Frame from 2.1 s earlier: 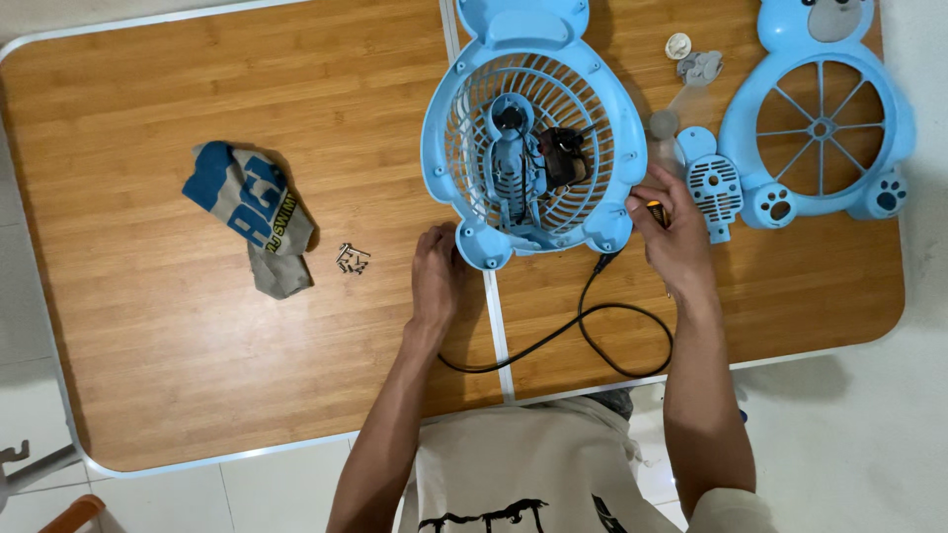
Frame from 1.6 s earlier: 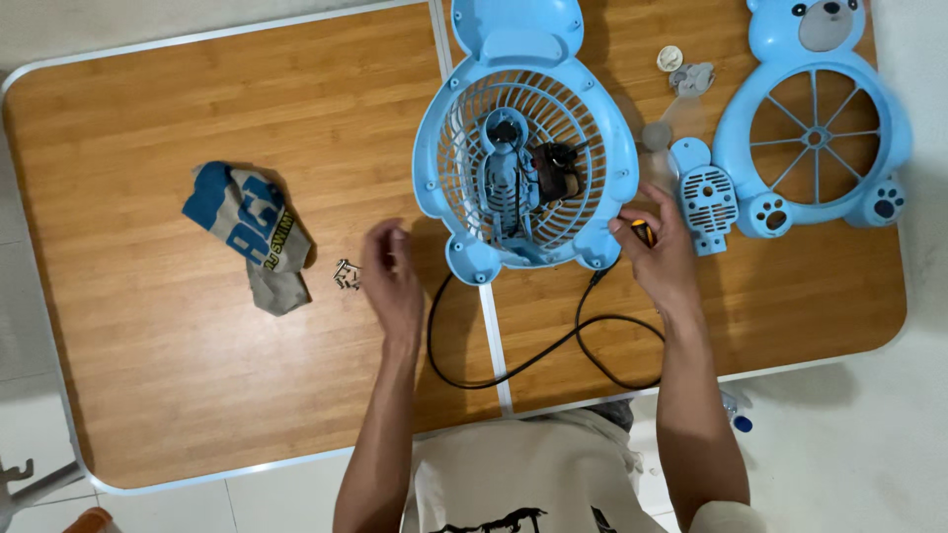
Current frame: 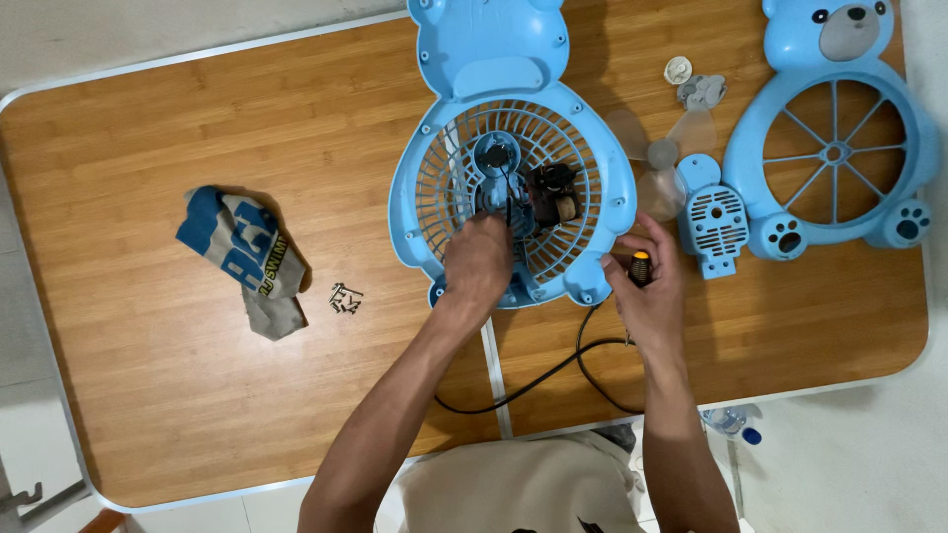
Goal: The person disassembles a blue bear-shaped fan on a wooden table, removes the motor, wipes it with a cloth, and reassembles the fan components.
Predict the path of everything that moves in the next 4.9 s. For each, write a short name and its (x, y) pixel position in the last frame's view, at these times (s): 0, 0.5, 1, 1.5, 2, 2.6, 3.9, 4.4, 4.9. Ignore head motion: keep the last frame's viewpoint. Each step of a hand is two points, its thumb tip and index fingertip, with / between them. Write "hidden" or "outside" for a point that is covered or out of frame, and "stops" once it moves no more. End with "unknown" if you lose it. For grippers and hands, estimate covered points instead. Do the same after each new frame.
left hand: (500, 234)/(499, 239) (501, 235)/(497, 235) (442, 214)/(438, 185) (404, 203)/(389, 172) (409, 208)/(403, 183) (422, 208)/(422, 190) (429, 232)/(411, 195) stops
right hand: (600, 260)/(634, 213) (600, 261)/(632, 215) (603, 260)/(633, 215) (600, 262)/(632, 215) (601, 260)/(636, 217) (594, 259)/(636, 215) (594, 265)/(637, 216) (594, 266)/(639, 216) (612, 258)/(659, 219)

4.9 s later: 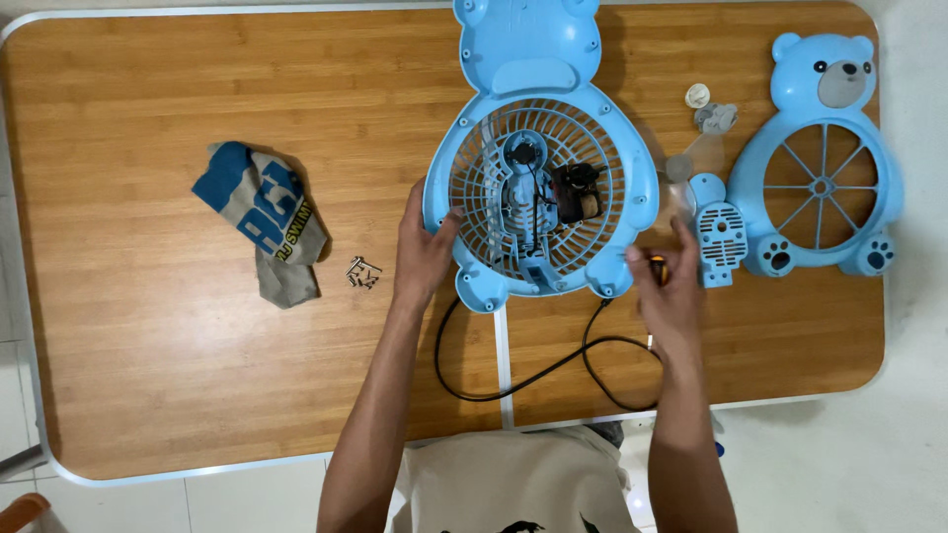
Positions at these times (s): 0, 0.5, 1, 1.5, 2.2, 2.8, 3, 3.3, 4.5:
black and orange screwdriver: (658, 271) (675, 236) (549, 138) (539, 138) (518, 143) stops
left hand: (459, 211)/(444, 177) (452, 216)/(441, 148) (454, 225)/(442, 152) (450, 220)/(430, 143) stops
right hand: (631, 253)/(674, 222) (718, 199)/(711, 185) (546, 139)/(553, 121) (533, 138)/(542, 116) (512, 148)/(512, 122) (525, 147)/(506, 123) (510, 146)/(499, 112) (509, 144)/(510, 113) (520, 138)/(511, 116)

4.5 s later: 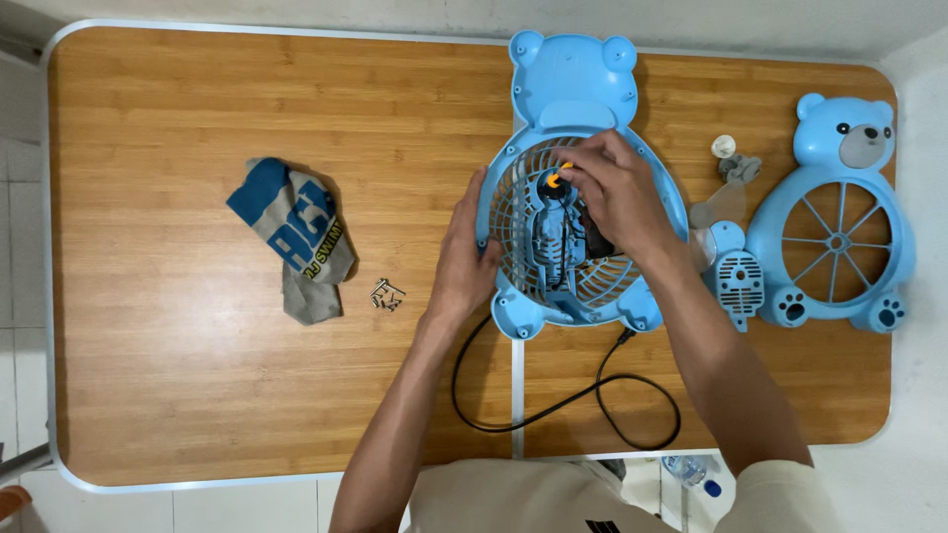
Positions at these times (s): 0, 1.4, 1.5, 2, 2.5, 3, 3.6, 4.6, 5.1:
left hand: (489, 247)/(478, 168) (489, 235)/(498, 166) (529, 231)/(546, 176) (516, 250)/(543, 208) (486, 229)/(505, 185) (488, 220)/(512, 187) (485, 219)/(511, 187) (476, 218)/(507, 190) (497, 220)/(525, 183)
right hand: (564, 174)/(558, 153) (546, 187)/(562, 158) (551, 186)/(561, 160) (546, 192)/(568, 164) (546, 201)/(549, 177) (569, 188)/(561, 158) (574, 173)/(569, 145) (571, 182)/(565, 148) (569, 175)/(567, 158)

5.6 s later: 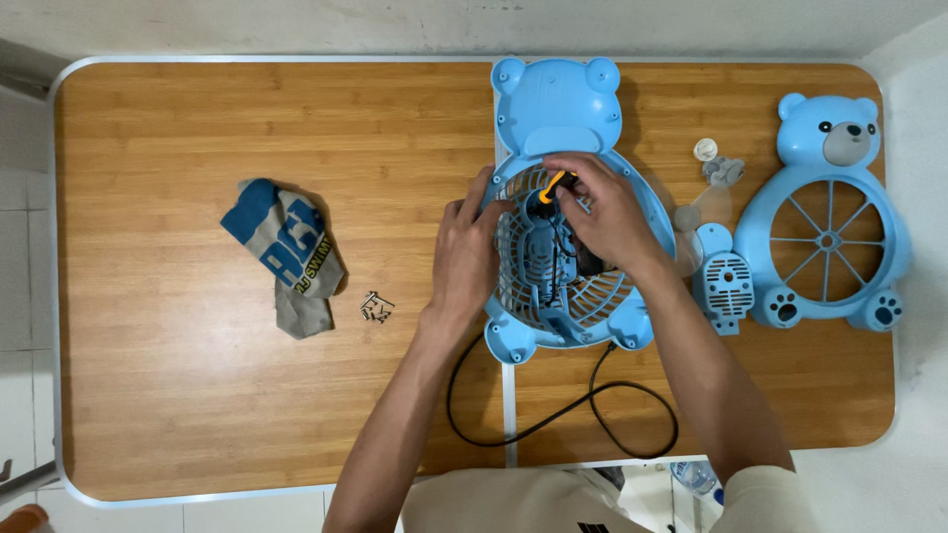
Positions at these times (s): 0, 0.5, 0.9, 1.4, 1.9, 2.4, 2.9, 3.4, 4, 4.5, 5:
black and orange screwdriver: (555, 187) (582, 152) hidden hidden hidden hidden hidden hidden hidden hidden hidden
right hand: (558, 193)/(546, 162) (577, 183)/(551, 163) (537, 220)/(532, 205) (532, 215)/(531, 204) (534, 214)/(536, 204) (534, 219)/(533, 199) (536, 215)/(532, 205) stops

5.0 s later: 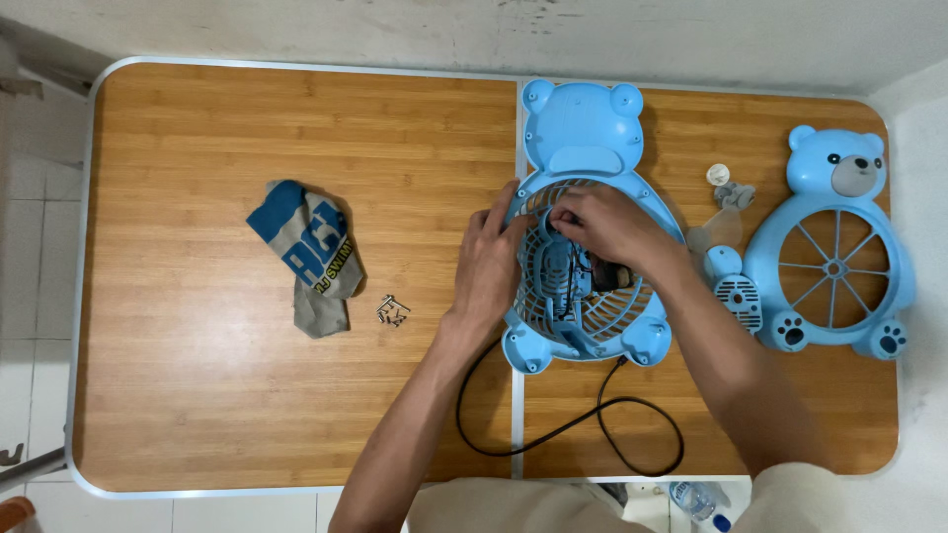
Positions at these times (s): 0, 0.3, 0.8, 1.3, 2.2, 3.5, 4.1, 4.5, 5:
black and orange screwdriver: hidden (616, 256) (621, 287) (612, 274) (597, 356) (643, 208) (618, 204) (617, 207) (611, 214)
small screw: hidden (567, 230) (566, 244) hidden hidden (453, 262) stops
left hand: (501, 253)/(529, 219) (534, 236)/(537, 209) (554, 261)/(562, 244) (556, 254)/(558, 244) (449, 267)/(445, 259) (511, 259)/(513, 228) (512, 257)/(512, 225) (510, 257)/(512, 223) (502, 261)/(511, 223)
right hand: (554, 227)/(553, 219) (576, 235)/(571, 236) (571, 251)/(565, 252) (575, 276)/(567, 271) (563, 372)/(556, 345) (644, 207)/(662, 178) (615, 210)/(628, 186) (614, 215)/(628, 191) (606, 214)/(610, 198)

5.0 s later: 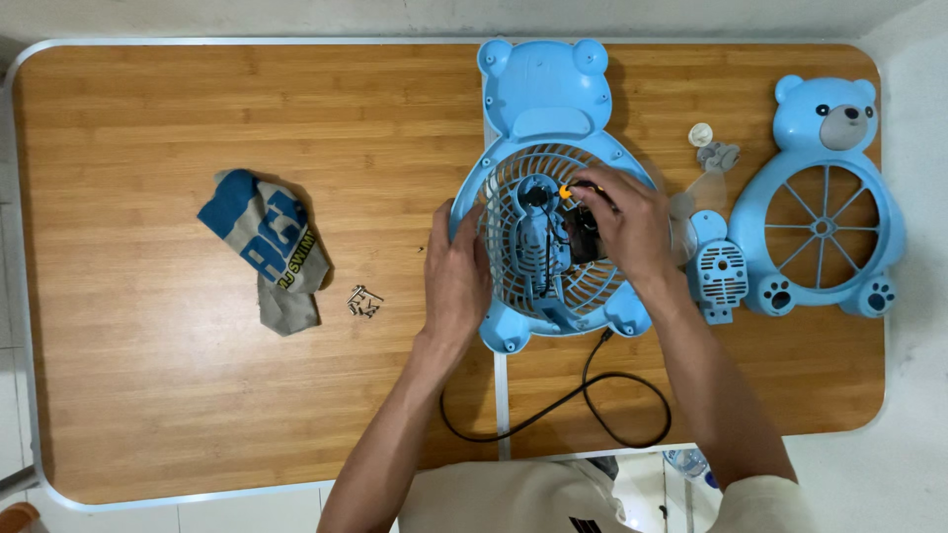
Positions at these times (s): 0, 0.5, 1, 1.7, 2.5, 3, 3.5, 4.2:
right hand: (576, 190)/(579, 172) (581, 190)/(577, 166) (591, 188)/(587, 154) (586, 182)/(578, 156) (592, 180)/(594, 146) (592, 180)/(592, 154) (585, 185)/(585, 162) (587, 178)/(588, 147)

